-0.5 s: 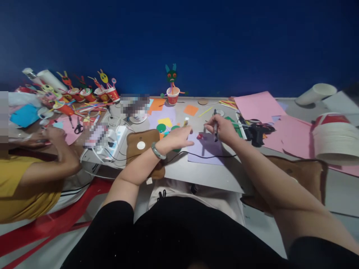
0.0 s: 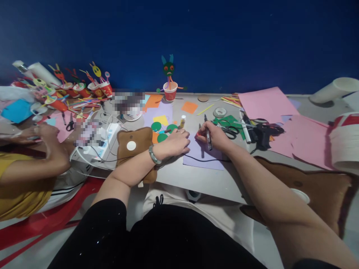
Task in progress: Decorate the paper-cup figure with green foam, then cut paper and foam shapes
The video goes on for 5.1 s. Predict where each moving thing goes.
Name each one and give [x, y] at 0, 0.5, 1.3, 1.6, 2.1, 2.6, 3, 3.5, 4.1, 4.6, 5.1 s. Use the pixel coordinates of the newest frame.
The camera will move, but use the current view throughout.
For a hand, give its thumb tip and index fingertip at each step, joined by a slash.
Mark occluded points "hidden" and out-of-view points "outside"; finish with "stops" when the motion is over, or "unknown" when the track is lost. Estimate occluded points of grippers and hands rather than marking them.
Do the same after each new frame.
black pen: [208, 133] [207, 135] [204, 138] [205, 138] [208, 134] [205, 137] [204, 138] [204, 138] [208, 142] [208, 138] [208, 138]
left hand: [188, 149]/[184, 147] [199, 166]/[199, 152] [181, 138]/[186, 138] [180, 139]/[185, 140] [182, 144]/[184, 150] [182, 145]/[184, 150] [181, 140]/[185, 144] [185, 143]/[192, 141] [185, 147]/[193, 140] stops
right hand: [195, 137]/[203, 132] [193, 138]/[202, 134] [192, 140]/[199, 136] [192, 141]/[200, 136] [194, 137]/[204, 131] [192, 140]/[201, 136] [192, 140]/[200, 138] [194, 139]/[200, 137] [203, 140]/[203, 136] [201, 139]/[203, 138] [199, 141]/[202, 139]

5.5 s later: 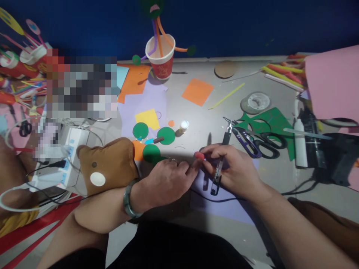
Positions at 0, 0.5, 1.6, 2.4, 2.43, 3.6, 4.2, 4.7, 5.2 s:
black pen: [221, 159] [218, 159] [227, 165] [276, 153] [274, 155] [248, 162] [250, 168] [232, 185] [223, 182]
left hand: [184, 170]/[198, 158] [185, 170]/[199, 160] [184, 171]/[199, 158] [182, 165]/[198, 153] [182, 164]/[198, 153] [183, 163]/[199, 156] [182, 163]/[200, 155] stops
right hand: [203, 160]/[211, 162] [201, 160]/[209, 160] [208, 160]/[213, 156] [219, 152]/[223, 152] [218, 153]/[222, 154] [212, 160]/[215, 161] [211, 164]/[214, 165] [205, 175]/[204, 174] [205, 171]/[201, 169]

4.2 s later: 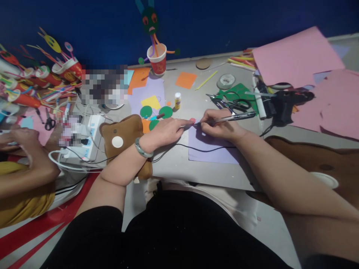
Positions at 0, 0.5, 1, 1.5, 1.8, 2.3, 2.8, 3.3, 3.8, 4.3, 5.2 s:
black pen: [227, 119] [218, 134] [213, 137] [214, 138] [218, 137] [224, 131] [225, 129] [231, 105] [234, 99] [232, 83] [190, 90]
left hand: [181, 127]/[194, 122] [180, 127]/[193, 122] [179, 127]/[194, 122] [179, 128]/[194, 123] [179, 128]/[194, 122] [179, 127]/[194, 123] [179, 128]/[194, 123] [179, 128]/[195, 123] [183, 129]/[193, 122] [183, 135]/[193, 121] [198, 143]/[195, 122]
right hand: [202, 124]/[204, 125] [199, 133]/[198, 132] [199, 133]/[196, 134] [201, 133]/[197, 135] [200, 133]/[200, 135] [202, 127]/[202, 128] [204, 126]/[203, 128] [208, 122]/[207, 119] [210, 113]/[210, 110] [204, 101]/[209, 100] [185, 113]/[190, 115]

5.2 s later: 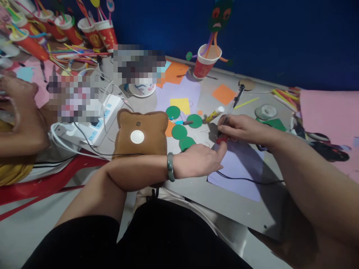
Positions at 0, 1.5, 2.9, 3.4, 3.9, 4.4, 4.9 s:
black pen: [233, 107] [273, 136] [315, 205] [354, 220] outside outside outside
left hand: [221, 166]/[223, 142] [216, 160]/[222, 141] [206, 153]/[220, 140] stops
right hand: [216, 129]/[220, 132] [233, 136]/[237, 141] [298, 199]/[320, 194] [335, 217]/outside outside outside outside

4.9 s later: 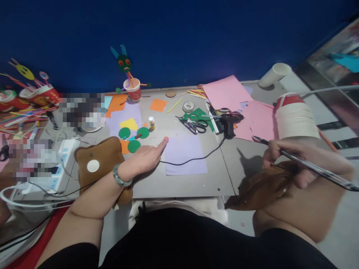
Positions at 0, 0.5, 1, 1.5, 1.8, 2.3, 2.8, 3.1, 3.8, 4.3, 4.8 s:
black pen: [306, 164] [252, 164] [250, 140] [224, 128] [196, 128] [191, 129] [186, 133] [189, 136] [179, 156] [179, 158] [188, 147]
brown bear-shaped hot water bag: [265, 187] [259, 185] [258, 184] [251, 159] stops
right hand: [294, 178]/[279, 160] [243, 159]/[251, 163] [242, 134]/[255, 137] [204, 115]/[201, 119] [176, 131]/[180, 128] [175, 136]/[178, 134] [176, 137]/[178, 138] [175, 140]/[177, 141] [171, 150]/[170, 153] [171, 150]/[171, 155] [175, 144]/[176, 146]

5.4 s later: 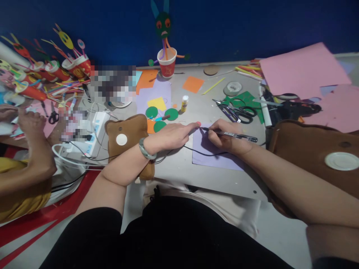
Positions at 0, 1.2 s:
black pen: [229, 134] [199, 97]
right hand: [208, 130]/[210, 133] [192, 116]/[195, 117]

